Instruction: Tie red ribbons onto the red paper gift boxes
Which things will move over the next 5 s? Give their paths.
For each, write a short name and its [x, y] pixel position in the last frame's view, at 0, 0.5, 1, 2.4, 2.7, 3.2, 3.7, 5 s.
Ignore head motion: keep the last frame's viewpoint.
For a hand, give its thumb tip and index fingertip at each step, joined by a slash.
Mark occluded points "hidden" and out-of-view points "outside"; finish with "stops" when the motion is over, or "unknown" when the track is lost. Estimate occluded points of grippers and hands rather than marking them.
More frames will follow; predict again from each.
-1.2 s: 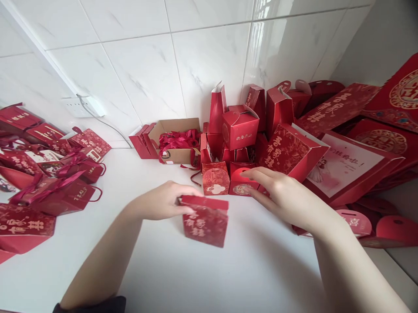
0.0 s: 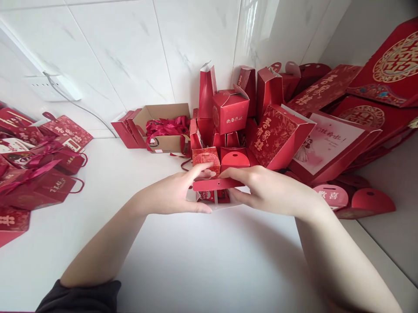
red floral gift box with gold characters: [214, 192] [214, 199] [213, 198] [216, 182] [214, 188] stops
dark red ribbon strap: [184, 163] [184, 163] [184, 163] [185, 164] [184, 164] [205, 169] [212, 177] [220, 198]
small gold fastener: hidden hidden hidden hidden hidden [204, 176] [212, 170] hidden
left hand: [211, 212]/[214, 164] [205, 219]/[210, 171] [207, 216]/[211, 173] [182, 170]/[185, 169] [185, 166]/[185, 168] [206, 179]/[203, 187] [212, 174]/[207, 173] [210, 172]/[208, 187]
right hand: [235, 189]/[221, 184] [232, 183]/[231, 193] [232, 182]/[229, 188] [233, 167]/[229, 166] [240, 162]/[234, 157] [214, 181]/[211, 178] [220, 173]/[220, 176] [216, 173]/[210, 173]

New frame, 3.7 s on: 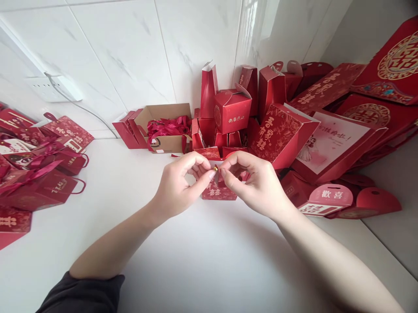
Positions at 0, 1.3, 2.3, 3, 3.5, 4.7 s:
dark red ribbon strap: [216, 177] [224, 198] [221, 210] [222, 215] [216, 202] [215, 216]
small gold fastener: [216, 170] hidden hidden [222, 188] [221, 185] [227, 206]
left hand: [216, 174]/[210, 173] [214, 172]/[212, 187] [220, 185]/[217, 187] [221, 192]/[218, 193] [214, 184]/[216, 186] [214, 198]/[221, 204]
right hand: [224, 172]/[224, 176] [220, 172]/[214, 172] [228, 189]/[227, 186] [228, 194]/[223, 190] [227, 188]/[225, 187] [230, 210]/[231, 205]

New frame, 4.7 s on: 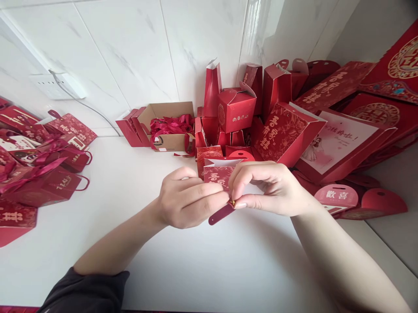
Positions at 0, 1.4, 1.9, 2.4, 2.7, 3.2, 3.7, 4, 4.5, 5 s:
red floral gift box with gold characters: [220, 177] [220, 177] [220, 177] [220, 177] [220, 177] [220, 177] [220, 177] [220, 177] [227, 180] [223, 192]
dark red ribbon strap: [221, 213] [227, 206] [236, 202] [217, 202] [219, 196] [216, 186] [220, 191] [216, 194] [244, 134] [223, 154]
small gold fastener: [233, 203] [225, 179] [227, 175] [229, 171] [234, 171] [227, 196] hidden hidden hidden hidden
left hand: [219, 196]/[226, 202] [220, 180]/[217, 187] [220, 174]/[221, 183] [211, 175]/[210, 178] [214, 172]/[212, 176] [211, 162]/[207, 169] [216, 168]/[210, 176] [215, 167]/[207, 174] [224, 183]/[219, 191] [241, 228]/[217, 191]
right hand: [236, 208]/[237, 203] [232, 185]/[225, 181] [231, 179]/[225, 177] [236, 179]/[227, 174] [240, 175]/[238, 180] [230, 199]/[213, 189] [230, 188]/[217, 189] [237, 181]/[213, 175] [245, 149]/[244, 153] [226, 169]/[234, 176]

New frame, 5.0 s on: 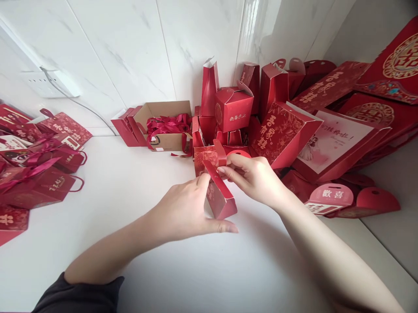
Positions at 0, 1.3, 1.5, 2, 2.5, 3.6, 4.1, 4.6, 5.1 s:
red floral gift box with gold characters: [219, 193] [221, 187] [224, 188] [225, 188] [226, 187] [227, 187] [228, 189] [224, 189] [224, 191]
dark red ribbon strap: [220, 154] [234, 145] [239, 140] [232, 144] [236, 145] [228, 154] [228, 157] [224, 158] [223, 157]
left hand: [238, 229]/[214, 191] [217, 179]/[224, 160] [218, 179]/[226, 160] [221, 178]/[222, 178] [220, 173]/[223, 172] [227, 172]/[228, 172] [228, 179]/[229, 173] [223, 170]/[222, 172] [220, 167]/[220, 171]
right hand: [223, 169]/[231, 177] [229, 162]/[227, 162] [233, 156]/[230, 157] [229, 159]/[228, 160] [230, 153]/[231, 161] [231, 166]/[243, 173] [231, 170]/[240, 177] [235, 164]/[238, 170] [228, 174]/[230, 173]

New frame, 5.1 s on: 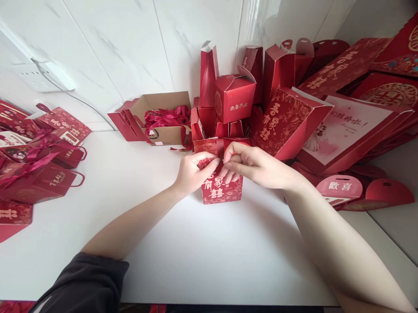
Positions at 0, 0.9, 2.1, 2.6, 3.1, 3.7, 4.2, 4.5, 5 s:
red floral gift box with gold characters: [222, 184] [222, 186] [222, 185] [222, 185] [222, 185] [219, 184] [217, 200] stops
dark red ribbon strap: [221, 149] [222, 151] [220, 151] [221, 151] [220, 151] [220, 156] [216, 170] stops
left hand: [218, 160]/[219, 164] [220, 164]/[220, 167] [220, 164]/[221, 166] [220, 164]/[220, 168] [220, 163]/[219, 167] [223, 170]/[215, 173] [216, 187]/[217, 184] [216, 187]/[216, 184] [213, 189]/[215, 185]
right hand: [226, 166]/[228, 165] [229, 173]/[228, 170] [230, 169]/[228, 166] [228, 170]/[229, 169] [228, 164]/[229, 163] [229, 166]/[228, 169] [227, 169]/[225, 172] [225, 170]/[222, 175] [227, 175]/[236, 183]

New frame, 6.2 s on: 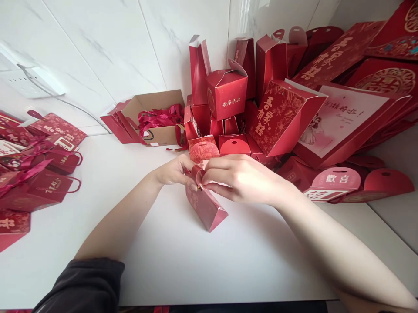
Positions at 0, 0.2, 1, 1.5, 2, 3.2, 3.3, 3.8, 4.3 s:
red floral gift box with gold characters: [206, 204] [205, 205] [202, 206] [203, 205] [204, 204] [208, 180] stops
dark red ribbon strap: [197, 176] [196, 176] [198, 175] [199, 174] [202, 176] [207, 153] stops
small gold fastener: [201, 187] [200, 188] hidden hidden hidden [209, 163] stops
left hand: [199, 192]/[201, 187] [198, 192]/[200, 188] [198, 193]/[202, 189] [200, 194]/[209, 187] [200, 192]/[201, 182] [208, 165]/[207, 163] [208, 166]/[208, 163] [207, 166]/[204, 165] [207, 166]/[204, 166]
right hand: [210, 184]/[207, 186] [208, 180]/[210, 184] [210, 174]/[213, 179] [210, 179]/[211, 186] [213, 182]/[212, 183] [215, 164]/[214, 165] [216, 165]/[215, 165] stops

